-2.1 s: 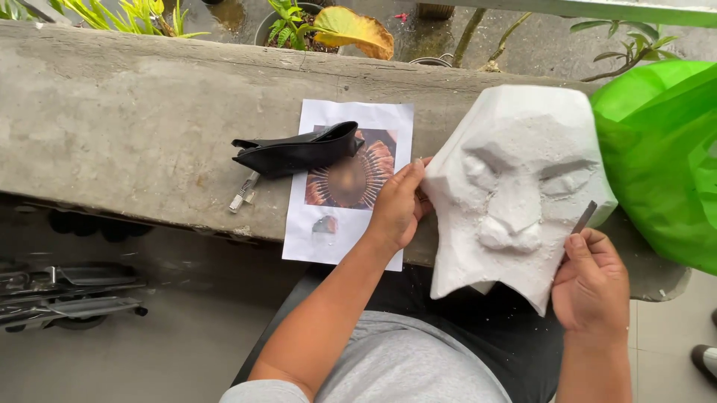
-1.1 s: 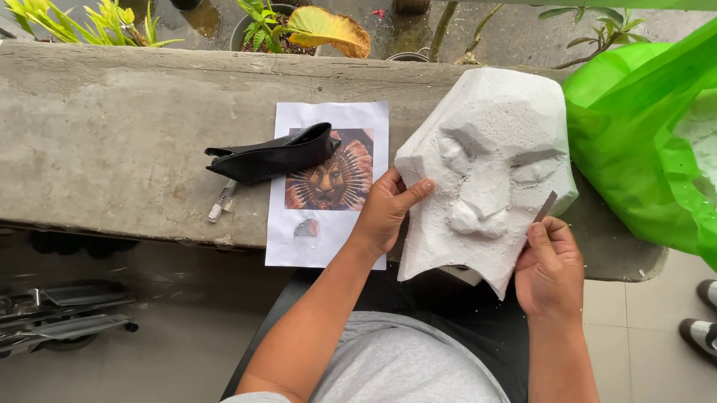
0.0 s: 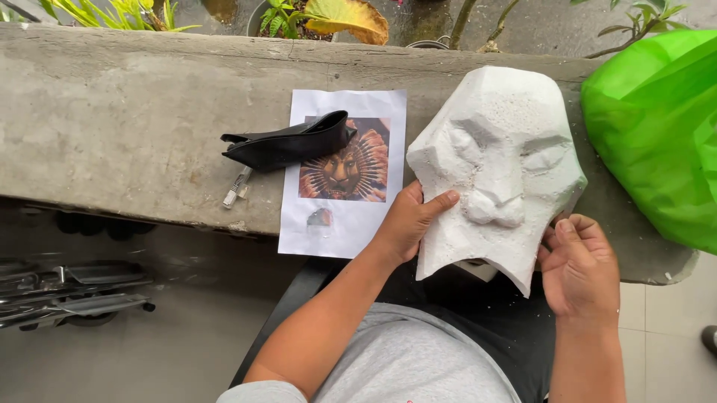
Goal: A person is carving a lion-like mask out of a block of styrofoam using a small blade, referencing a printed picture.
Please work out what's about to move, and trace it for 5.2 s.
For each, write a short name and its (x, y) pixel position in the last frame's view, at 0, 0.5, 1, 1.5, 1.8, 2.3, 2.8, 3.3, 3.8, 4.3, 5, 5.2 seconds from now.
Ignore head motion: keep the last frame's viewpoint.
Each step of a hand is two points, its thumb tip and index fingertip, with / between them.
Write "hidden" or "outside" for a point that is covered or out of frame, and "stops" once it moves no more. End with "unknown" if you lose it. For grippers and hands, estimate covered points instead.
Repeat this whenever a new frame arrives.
white styrofoam lion mask: (499, 174) (496, 180) (504, 199) (500, 201) (498, 201) (498, 200) (497, 196) (494, 199) (499, 190) stops
small thin metal blade: (567, 209) (578, 207) (515, 169) (493, 140) (488, 138) (479, 131) (474, 130) (466, 135) (464, 153) (452, 150) (445, 167) (453, 184)
left hand: (456, 194)/(455, 177) (454, 200)/(453, 182) (478, 232)/(464, 210) (482, 222)/(471, 201) (484, 217)/(478, 200) (486, 207)/(483, 197) (487, 214)/(482, 201) (483, 213)/(479, 200) (487, 212)/(482, 195) (484, 215)/(482, 201) stops
right hand: (559, 224)/(568, 224) (575, 228)/(585, 226) (528, 191)/(536, 185) (511, 158)/(508, 148) (507, 156)/(500, 146) (499, 151)/(491, 142) (493, 149)/(489, 143) (485, 151)/(477, 144) (482, 166)/(474, 161) (470, 162)/(464, 159) (466, 181)/(460, 178) (468, 191)/(462, 187)

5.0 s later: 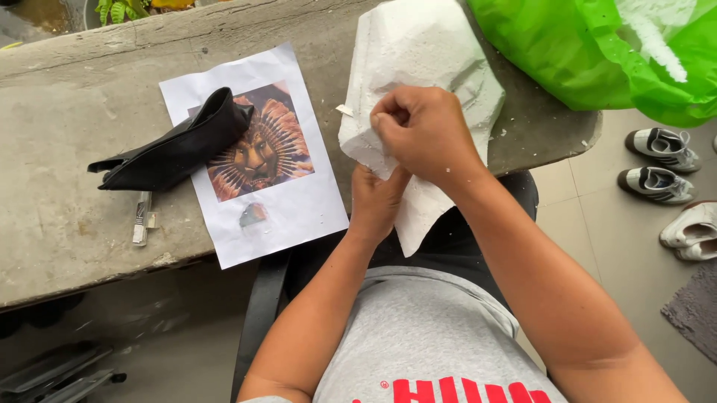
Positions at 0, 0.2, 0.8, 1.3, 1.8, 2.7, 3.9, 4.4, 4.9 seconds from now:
white styrofoam lion mask: (421, 115) (419, 114) (418, 117) (422, 118) (423, 139) stops
small thin metal blade: (354, 114) (370, 129) (352, 128) (358, 147) (411, 161) (479, 134) (467, 128) (531, 109) (546, 127)
long styrofoam sliver: hidden hidden hidden (348, 117) (323, 156) hidden (409, 192) (599, 5) hidden
left hand: (412, 157)/(406, 145) (411, 153)/(404, 139) (407, 153)/(403, 144) (407, 158)/(406, 155) (392, 211)/(370, 209) (318, 160)/(306, 118) (389, 194)/(414, 186) (591, 22)/(594, 2) outside
right hand: (381, 122)/(374, 121) (387, 131)/(380, 130) (373, 134)/(370, 133) (380, 151)/(373, 153) (432, 157)/(423, 155) (494, 141)/(493, 133) (485, 137)/(482, 133) (548, 127)/(546, 125) (564, 143)/(557, 141)

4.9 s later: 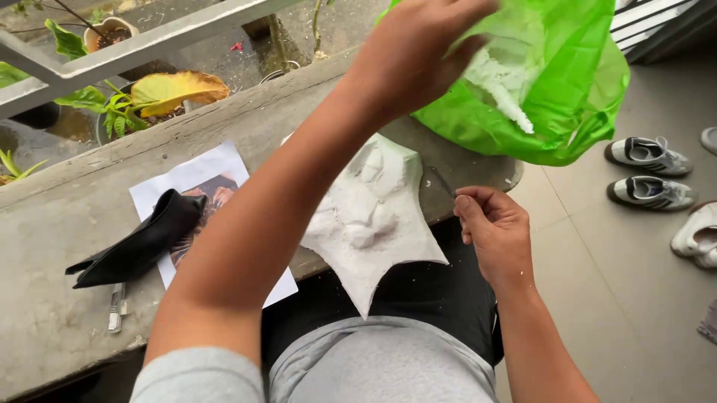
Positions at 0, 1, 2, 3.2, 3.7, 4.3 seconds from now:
white styrofoam lion mask: (358, 207) (344, 186) (363, 210) (373, 198) stops
small thin metal blade: (444, 184) (418, 143) (456, 227) (432, 211) (431, 220) (430, 233)
left hand: (474, 42)/(495, 6) (287, 194)/(253, 164) (325, 198)/(286, 145) (389, 218)/(391, 177) (400, 229)/(393, 177) (401, 230)/(392, 178)
right hand: (460, 196)/(457, 194) (422, 161)/(424, 154) (465, 246)/(462, 238) (437, 228)/(440, 222) (439, 231)/(442, 227) (436, 241)/(438, 237)

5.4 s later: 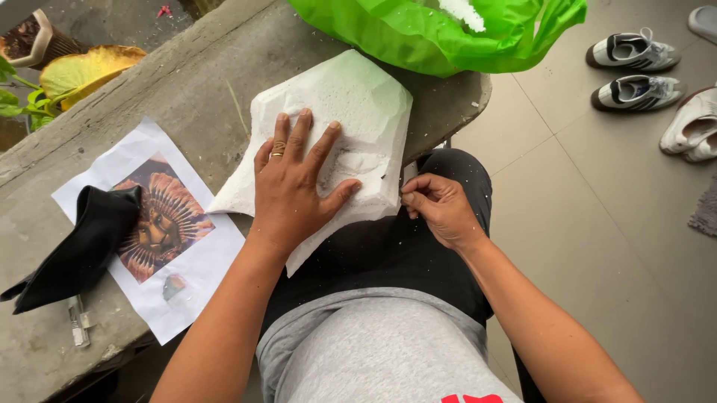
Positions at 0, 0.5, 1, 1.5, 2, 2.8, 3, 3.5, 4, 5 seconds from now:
small thin metal blade: (393, 188) (388, 187) (394, 202) (394, 204) (386, 196) (384, 193) (384, 194) (394, 206) (386, 201) (374, 202)
left hand: (359, 184)/(337, 124) (359, 184)/(337, 125) (359, 184)/(337, 125) (360, 186)/(338, 125) (360, 185)/(338, 124) (358, 183)/(336, 123) (359, 184)/(336, 125) (359, 183)/(337, 123) (358, 182)/(336, 122) (364, 173)/(350, 133)
right hand: (403, 194)/(404, 190) (398, 194)/(400, 190) (401, 202)/(401, 198) (400, 201)/(399, 198) (398, 203)/(397, 199) (396, 201)/(400, 197) (397, 206)/(398, 199) (399, 207)/(401, 204) (397, 210)/(399, 207) (392, 214)/(397, 213)

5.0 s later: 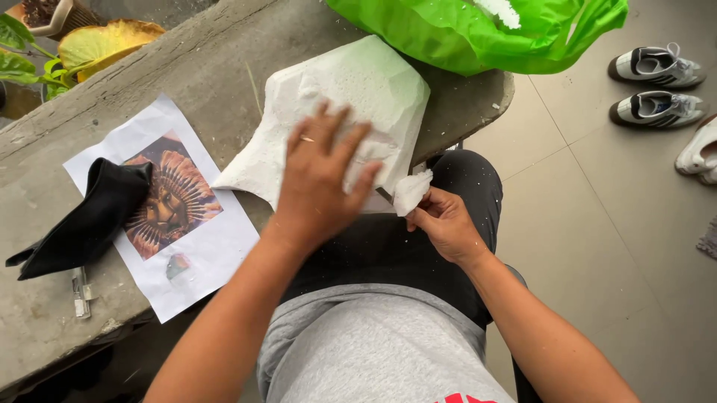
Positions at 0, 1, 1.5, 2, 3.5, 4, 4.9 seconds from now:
white styrofoam lion mask: (338, 134) (338, 134) (317, 148) (283, 121) (196, 45) (246, 92) (253, 128)
small thin metal blade: (385, 196) (434, 175) (399, 158) (369, 72) (380, 66) (354, 77) (354, 96)
small styrofoam chunk: (411, 190) outside hidden hidden hidden hidden hidden
left hand: (381, 164)/(371, 123) outside (255, 113)/(247, 86) (227, 128)/(224, 107) (201, 114)/(184, 100) (233, 147)/(221, 131) (247, 177)/(234, 159)
right hand: (403, 209)/(408, 208) (455, 197)/(451, 193) (408, 172)/(407, 168) (393, 90)/(392, 89) (391, 87)/(389, 82) (365, 97)/(365, 95) (359, 109)/(362, 106)

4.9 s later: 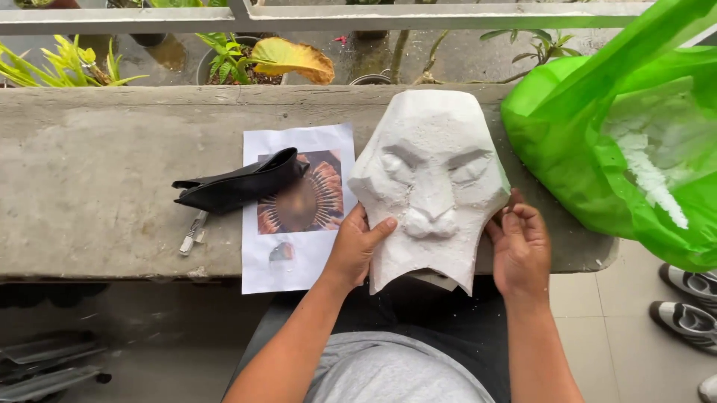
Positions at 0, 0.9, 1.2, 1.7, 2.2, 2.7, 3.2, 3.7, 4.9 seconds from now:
white styrofoam lion mask: (431, 188) (450, 204) (446, 212) (450, 244) (464, 233) (475, 233) (470, 235) (473, 232) (476, 229)
small thin metal blade: (511, 203) (547, 180) (534, 197) (538, 279) (526, 281) (516, 277) (530, 268) (530, 265) (511, 277)
left hand: (398, 218)/(389, 198) (402, 226)/(393, 196) (397, 226)/(383, 193) (405, 233)/(396, 186) (424, 202)/(434, 169) (465, 255)/(473, 205) (473, 254)/(475, 191) (486, 249)/(488, 190) (488, 250)/(489, 189)
right hand: (508, 213)/(514, 213) (546, 196)/(551, 193) (536, 213)/(538, 209) (539, 294)/(540, 290) (524, 294)/(524, 290) (516, 287)/(523, 280) (517, 284)/(526, 283) (522, 280)/(530, 278) (512, 292)/(517, 289)

